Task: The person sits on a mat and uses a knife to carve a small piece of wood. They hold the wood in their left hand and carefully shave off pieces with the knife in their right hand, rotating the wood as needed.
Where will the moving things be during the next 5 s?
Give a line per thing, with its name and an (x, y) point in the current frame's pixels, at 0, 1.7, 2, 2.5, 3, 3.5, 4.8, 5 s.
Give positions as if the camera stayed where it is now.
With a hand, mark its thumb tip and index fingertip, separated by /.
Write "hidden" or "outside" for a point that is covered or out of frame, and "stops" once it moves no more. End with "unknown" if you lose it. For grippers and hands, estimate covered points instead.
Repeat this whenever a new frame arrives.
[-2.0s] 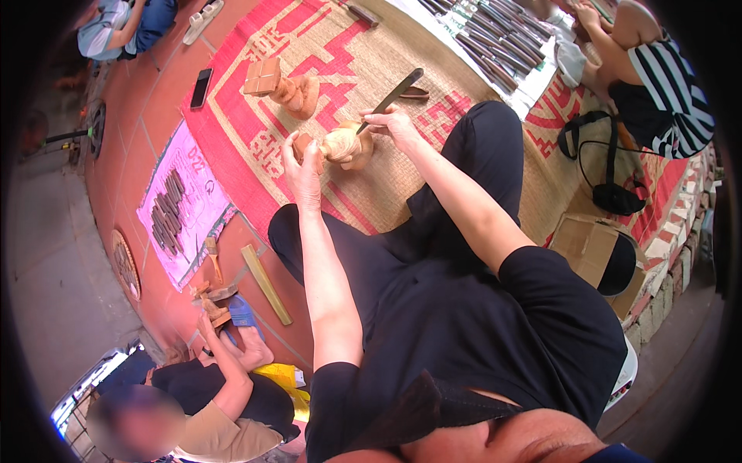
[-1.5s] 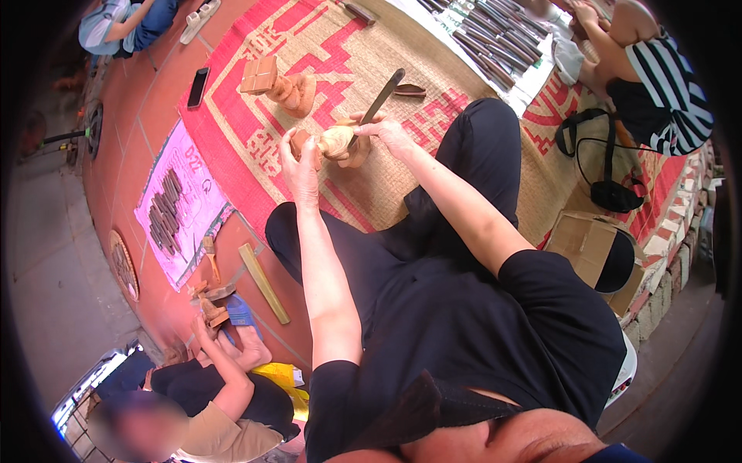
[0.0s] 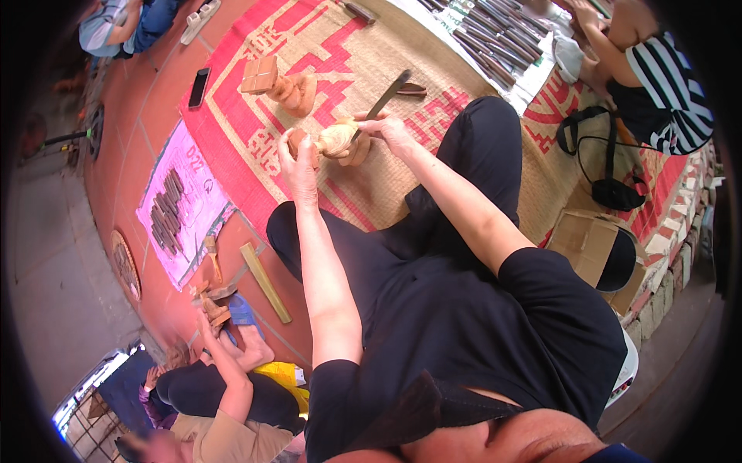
carved wooden figurine: (330, 142) (335, 144) (337, 142) (345, 143) (340, 146) (342, 152) (341, 142) (341, 143)
long flat metal carving knife: (380, 104) (388, 104) (396, 104) (397, 104) (401, 106) (398, 109) (397, 103) (387, 104)
left hand: (306, 138)/(294, 132) (314, 139)/(296, 131) (315, 137)/(295, 128) (343, 135)/(303, 120) (316, 134)/(302, 128) (328, 145)/(299, 133) (323, 136)/(300, 135) (324, 135)/(301, 133)
right hand: (360, 124)/(357, 117) (366, 126)/(362, 121) (363, 126)/(363, 120) (372, 128)/(372, 124) (373, 123)/(372, 121) (373, 128)/(367, 124) (366, 117)/(364, 111) (360, 120)/(356, 114)

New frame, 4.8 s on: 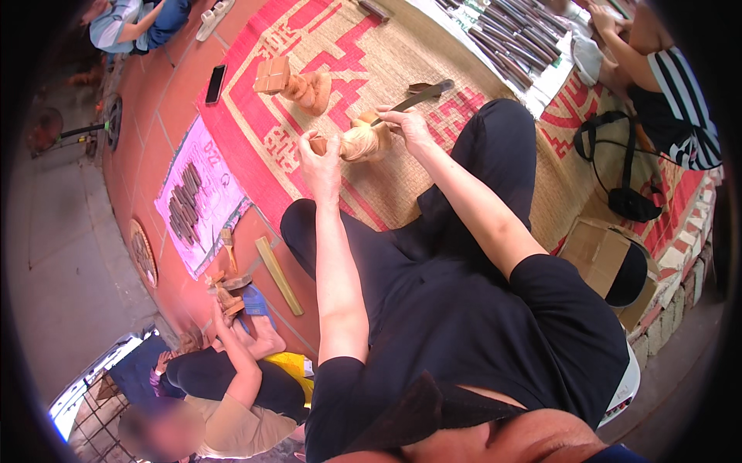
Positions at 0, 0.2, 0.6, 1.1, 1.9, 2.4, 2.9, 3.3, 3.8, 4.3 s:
long flat metal carving knife: (412, 102) (401, 103) (414, 99) (402, 103) (400, 105) (408, 101) (398, 103) (412, 100) (397, 103) (410, 101)

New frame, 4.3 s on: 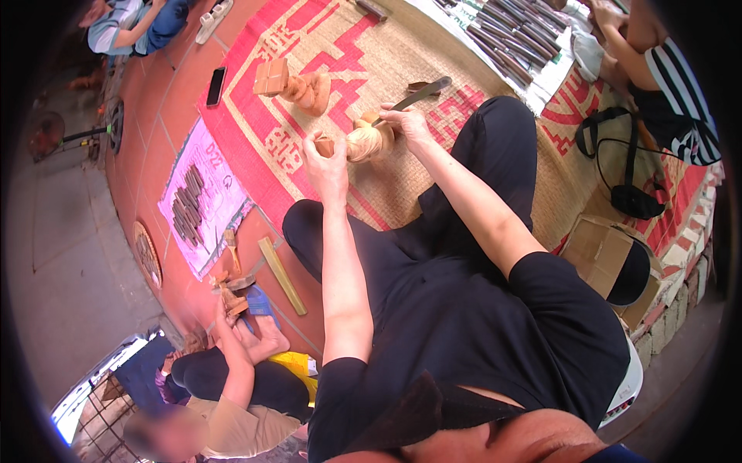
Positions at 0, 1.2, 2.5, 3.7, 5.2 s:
long flat metal carving knife: (410, 101) (410, 110) (403, 108) (396, 104) (401, 98)
left hand: (341, 139)/(319, 134) (359, 170)/(336, 134) (335, 141)/(324, 134) (344, 145)/(332, 138) (361, 143)/(339, 122)
right hand: (379, 116)/(378, 108) (383, 121)/(379, 114) (374, 126)/(371, 115) (375, 131)/(371, 117) (376, 128)/(375, 122)

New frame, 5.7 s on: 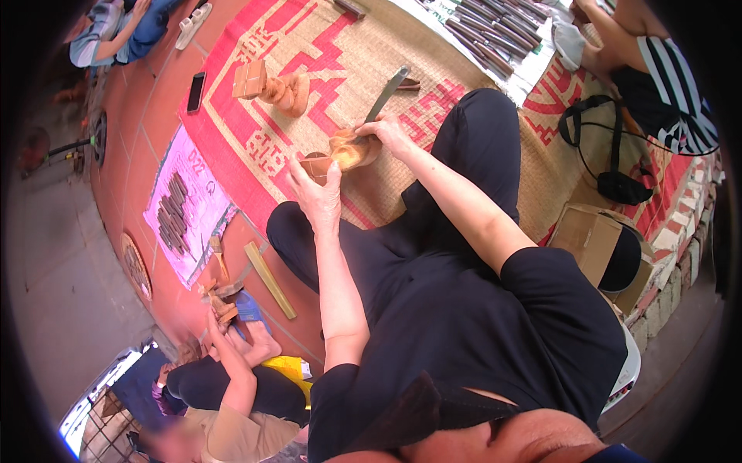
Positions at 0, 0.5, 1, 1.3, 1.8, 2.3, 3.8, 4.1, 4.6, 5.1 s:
carved wooden figurine: (342, 155) (335, 156) (339, 156) (343, 147) (353, 136) (352, 135) (346, 139) (345, 138) (342, 140) (340, 142)
long flat metal carving knife: (381, 102) (384, 104) (389, 97) (390, 95) (389, 98) (395, 94) (404, 96) stops
left hand: (337, 164)/(292, 155) (331, 164)/(288, 154) (346, 176)/(300, 156) (350, 161)/(304, 145) (350, 143)/(312, 123) (349, 143)/(312, 121) (336, 144)/(303, 122) (333, 145)/(301, 125) (332, 145)/(296, 127) (330, 148)/(295, 131)
right hand: (358, 129)/(358, 128) (357, 128)/(354, 127) (365, 124)/(364, 121) (363, 124)/(361, 121) (366, 118)/(370, 116) stops

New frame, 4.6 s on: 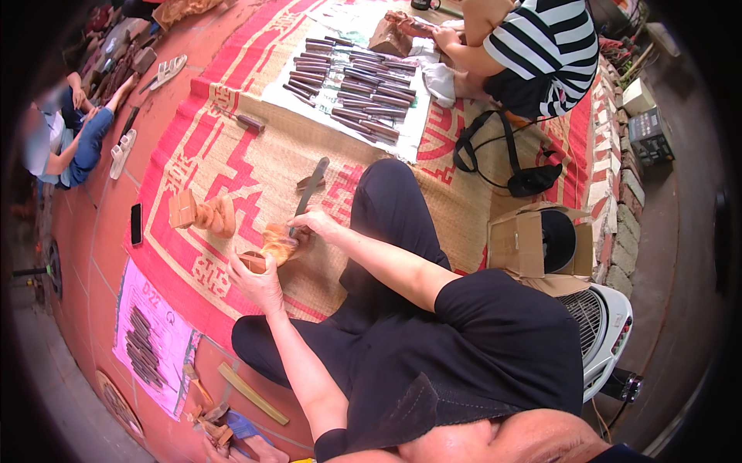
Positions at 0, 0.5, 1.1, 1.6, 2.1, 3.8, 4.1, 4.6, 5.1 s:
long flat metal carving knife: (308, 194) (313, 196) (303, 201) (301, 202) (314, 195) (293, 203) (298, 199) stops

